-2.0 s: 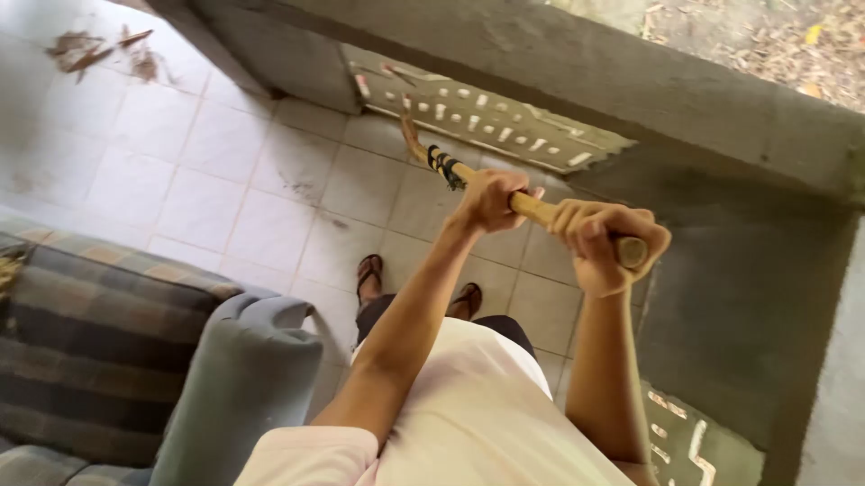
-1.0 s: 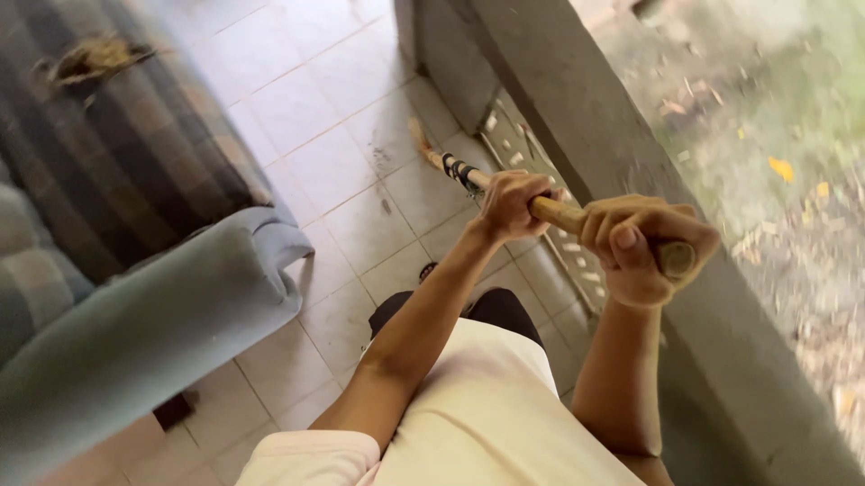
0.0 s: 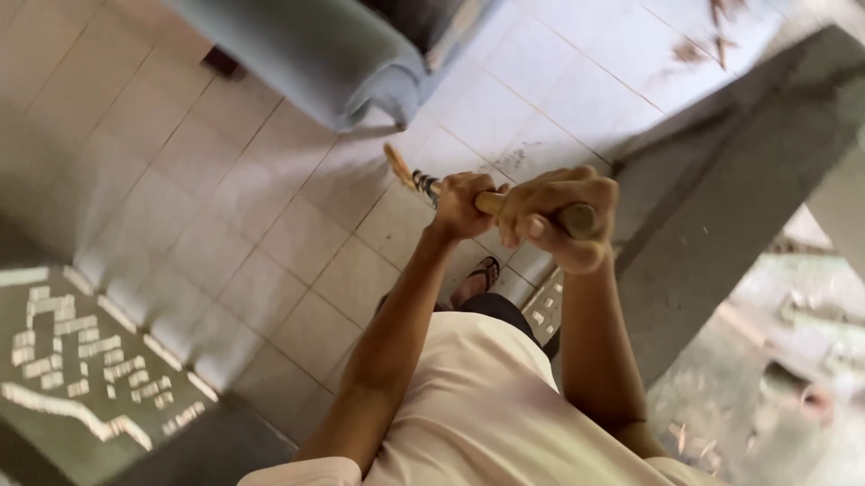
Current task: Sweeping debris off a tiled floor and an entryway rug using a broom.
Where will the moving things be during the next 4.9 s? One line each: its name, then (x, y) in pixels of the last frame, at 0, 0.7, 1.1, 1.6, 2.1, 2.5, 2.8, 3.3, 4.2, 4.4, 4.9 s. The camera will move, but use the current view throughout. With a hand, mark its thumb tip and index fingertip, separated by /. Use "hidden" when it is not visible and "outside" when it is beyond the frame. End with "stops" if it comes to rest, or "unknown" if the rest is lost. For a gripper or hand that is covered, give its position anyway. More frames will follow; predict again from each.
wooden-handled grass broom: (435, 190) (348, 287) (430, 244) (506, 190) (533, 144) (348, 179) (257, 179) (344, 172) (556, 148) (584, 135) (494, 140)
left hand: (510, 191)/(488, 201) (394, 258)/(388, 266) (475, 230)/(464, 223) (542, 190)/(536, 186) (561, 161)/(556, 153) (415, 146)/(405, 171) (329, 159)/(324, 174) (402, 180)/(396, 185) (583, 172)/(572, 170) (603, 165)/(592, 163) (539, 142)/(523, 152)
right hand: (532, 220)/(533, 234) (353, 301)/(378, 310) (445, 249)/(459, 256) (535, 178)/(558, 196) (571, 141)/(575, 153) (416, 136)/(442, 166) (305, 161)/(320, 185) (349, 175)/(368, 194) (578, 158)/(606, 174) (598, 161)/(626, 178) (561, 139)/(565, 151)

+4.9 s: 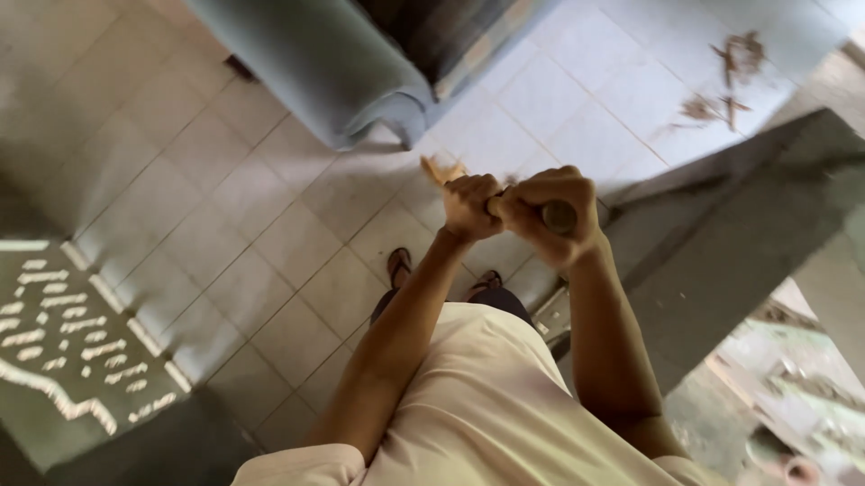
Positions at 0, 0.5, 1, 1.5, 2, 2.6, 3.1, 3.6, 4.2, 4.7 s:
wooden-handled grass broom: (459, 189) (458, 217) (580, 198) (622, 170) (517, 161) (555, 127) (564, 34) (510, 17) outside outside
left hand: (512, 192)/(495, 200) (520, 221)/(510, 207) (612, 222)/(604, 220) (656, 204)/(638, 201) (564, 163)/(553, 163) (585, 163)/(579, 161) (608, 90)/(587, 97) (582, 45)/(561, 57) (684, 58)/(664, 57) (778, 33)/(751, 37)
right hand: (509, 205)/(514, 216) (501, 194)/(528, 213) (607, 207)/(635, 229) (674, 209)/(671, 224) (615, 161)/(611, 196) (621, 132)/(619, 169) (613, 25)/(619, 32) outside (746, 4)/(729, 27) outside

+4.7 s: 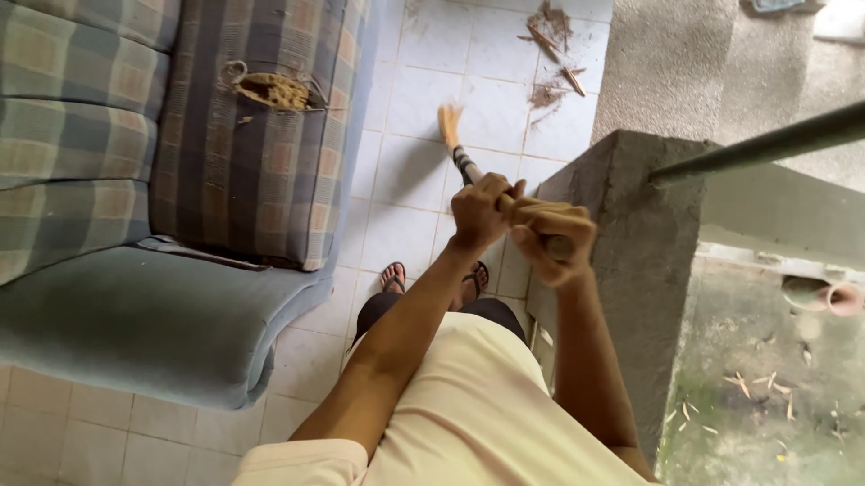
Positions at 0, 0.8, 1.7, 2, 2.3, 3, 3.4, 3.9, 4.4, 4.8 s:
wooden-handled grass broom: (470, 171) (424, 160) (313, 275) (346, 322) (370, 367) (408, 376) (469, 324) (531, 268) (530, 263) (413, 289)
left hand: (524, 183)/(506, 192) (472, 178)/(456, 185) (413, 255)/(393, 260) (429, 279)/(415, 286) (432, 314)/(421, 319) (460, 346)/(447, 332) (509, 306)/(503, 296) (556, 270)/(555, 262) (561, 264)/(553, 258) (476, 248)/(464, 258)
right hand: (517, 223)/(535, 243) (438, 214)/(455, 227) (370, 321)/(401, 329) (421, 361)/(428, 370) (431, 407)/(456, 411) (431, 381)/(441, 385) (492, 346)/(502, 356) (540, 321)/(561, 332) (560, 354)/(581, 365) (500, 339)/(497, 340)

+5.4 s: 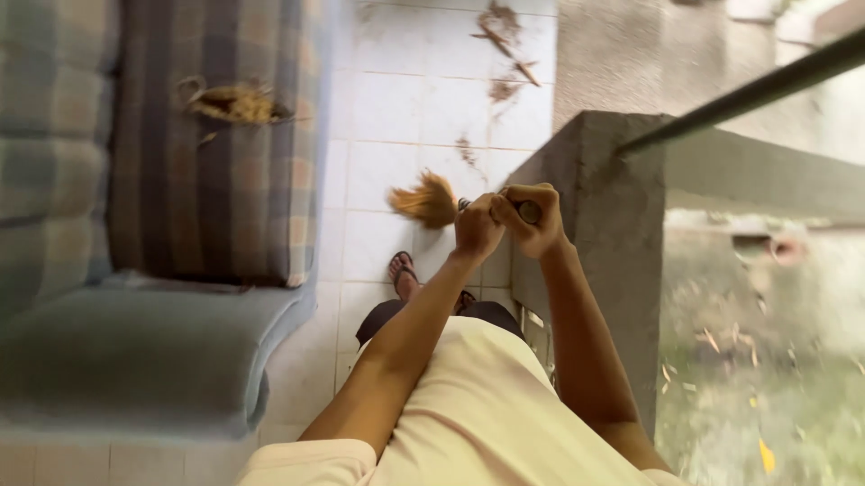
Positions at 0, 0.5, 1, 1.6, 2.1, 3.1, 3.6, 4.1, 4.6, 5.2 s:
wooden-handled grass broom: (464, 205) (490, 151) (352, 132) (326, 122) (476, 29) outside outside outside outside outside
left hand: (506, 205)/(501, 204) (527, 184)/(513, 186) (430, 137)/(422, 151) (385, 108)/(378, 126) (510, 60)/(500, 69) outside outside outside outside outside
right hand: (498, 201)/(503, 217) (480, 189)/(503, 207) (375, 159)/(388, 171) (359, 101)/(364, 116) (483, 30)/(498, 49) outside outside outside outside outside

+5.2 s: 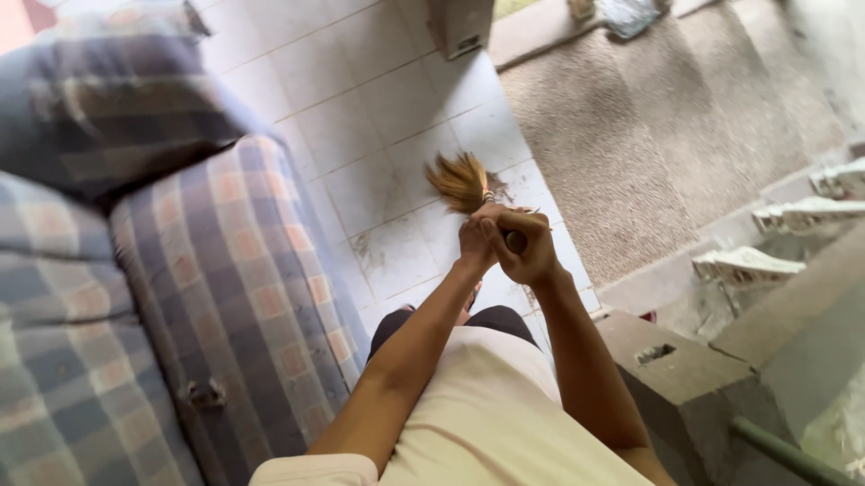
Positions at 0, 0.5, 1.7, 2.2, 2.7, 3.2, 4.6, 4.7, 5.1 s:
wooden-handled grass broom: (487, 201) (479, 132) (462, 55) (550, 36) outside (404, 132) (508, 25) (514, 17) (493, 18)
pile of twigs and brown debris: (496, 188) (496, 188) (496, 188) (496, 188) (496, 188) (496, 188) outside outside outside
left hand: (517, 220)/(509, 219) (525, 156)/(507, 169) (489, 100)/(483, 103) (562, 93)/(546, 96) (551, 95)/(544, 90) (361, 204)/(373, 197) (455, 76)/(461, 73) (461, 75)/(467, 69) (438, 78)/(443, 75)
right hand: (486, 223)/(495, 237) (483, 147)/(489, 166) (467, 44)/(468, 69) (534, 39)/(533, 54) outside (305, 59)/(275, 76) outside outside outside

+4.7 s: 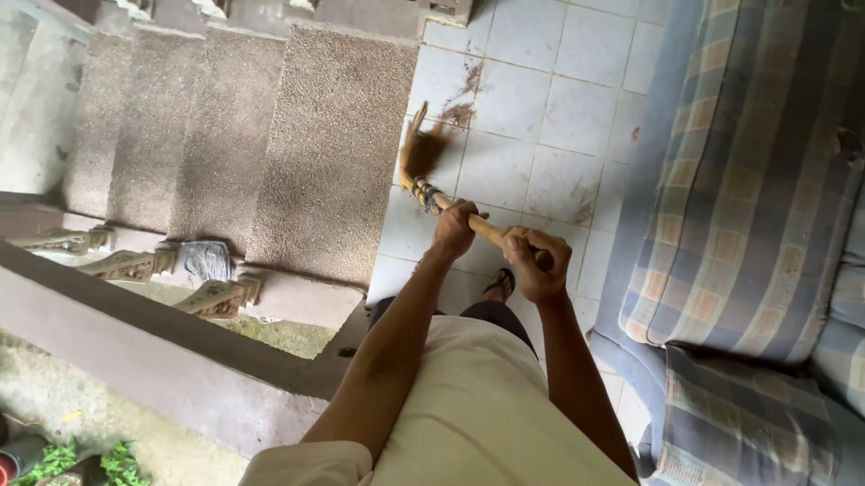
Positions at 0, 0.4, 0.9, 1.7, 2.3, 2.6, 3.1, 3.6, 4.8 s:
wooden-handled grass broom: (442, 203) (475, 202) (585, 227) (407, 224) (544, 212) (552, 241) (422, 239) (454, 200) (523, 163)
pile of twigs and brown debris: (412, 162) (410, 174) (435, 185) (361, 185) (389, 151) stops
left hand: (484, 219)/(475, 220) (525, 214)/(515, 216) (629, 246)/(622, 245) (458, 223)/(450, 226) (624, 230)/(604, 230) (596, 253)/(588, 252) (464, 235)/(465, 231) (515, 214)/(511, 212) (545, 189)/(538, 188)
right hand: (514, 237)/(518, 258) (583, 251)/(581, 265) (720, 298)/(700, 285) (480, 254)/(486, 273) (751, 311)/(751, 332) (652, 280)/(639, 276) (489, 244)/(490, 263) (608, 248)/(599, 253) (598, 205)/(597, 213)

